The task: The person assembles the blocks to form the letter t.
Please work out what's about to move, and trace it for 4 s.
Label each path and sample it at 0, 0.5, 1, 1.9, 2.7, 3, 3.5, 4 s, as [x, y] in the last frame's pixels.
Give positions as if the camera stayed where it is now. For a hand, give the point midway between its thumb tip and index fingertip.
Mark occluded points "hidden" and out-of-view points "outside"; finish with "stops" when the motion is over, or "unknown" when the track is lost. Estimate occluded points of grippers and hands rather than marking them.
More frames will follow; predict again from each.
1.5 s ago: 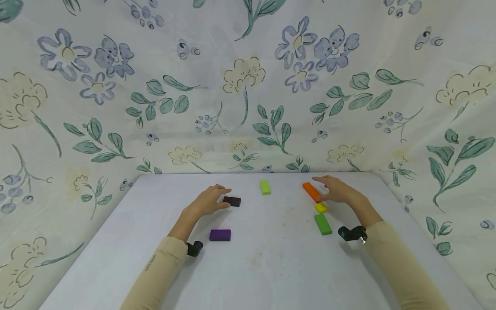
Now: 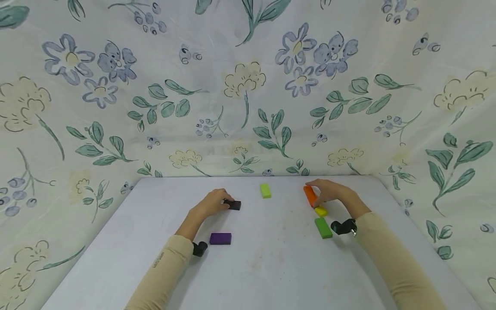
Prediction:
long orange block: [312, 196] [310, 197] [310, 196] [308, 197] [302, 199] [297, 202] [292, 206] [287, 211]
right hand: [301, 196] [300, 196] [300, 197] [298, 197] [291, 200] [287, 202] [281, 207] [275, 212]

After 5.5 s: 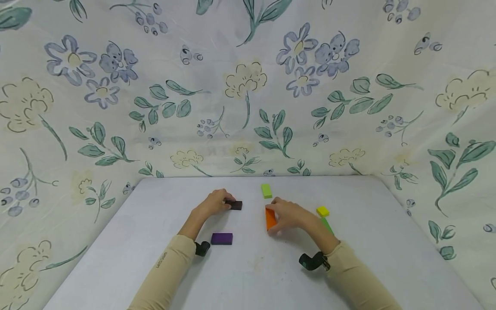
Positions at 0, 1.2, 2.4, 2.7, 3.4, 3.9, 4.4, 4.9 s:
long orange block: [271, 220] [261, 224] [257, 223] stops
right hand: [259, 220] [249, 224] [245, 224] [245, 223] [244, 224] [245, 227] stops

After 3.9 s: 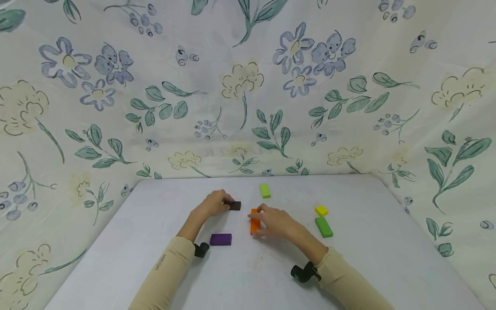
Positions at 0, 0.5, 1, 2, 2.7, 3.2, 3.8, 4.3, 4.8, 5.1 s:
dark brown block: [233, 205] [232, 205] [233, 205] [232, 206] [233, 205] [233, 205] [236, 203] [239, 202] stops

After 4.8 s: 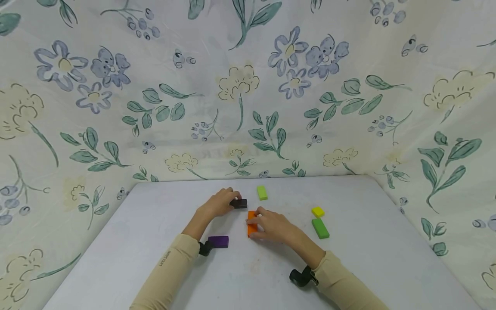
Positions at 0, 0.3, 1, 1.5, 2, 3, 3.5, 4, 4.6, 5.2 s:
left hand: [229, 205] [230, 204] [234, 206] [235, 207] [236, 208] [236, 210] [236, 210] [235, 210] [235, 210] [241, 224]

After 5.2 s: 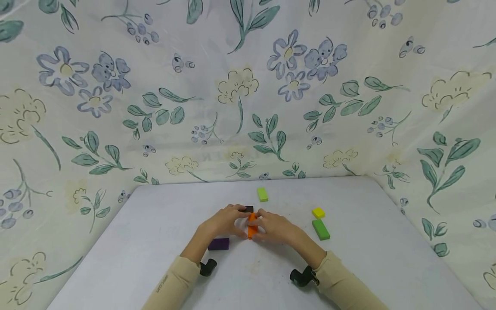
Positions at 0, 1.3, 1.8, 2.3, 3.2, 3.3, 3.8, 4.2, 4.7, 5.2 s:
right hand: [242, 232] [243, 233] [243, 233] [243, 232] [245, 232] [245, 232] [248, 226] [252, 220] [255, 214] [258, 207]

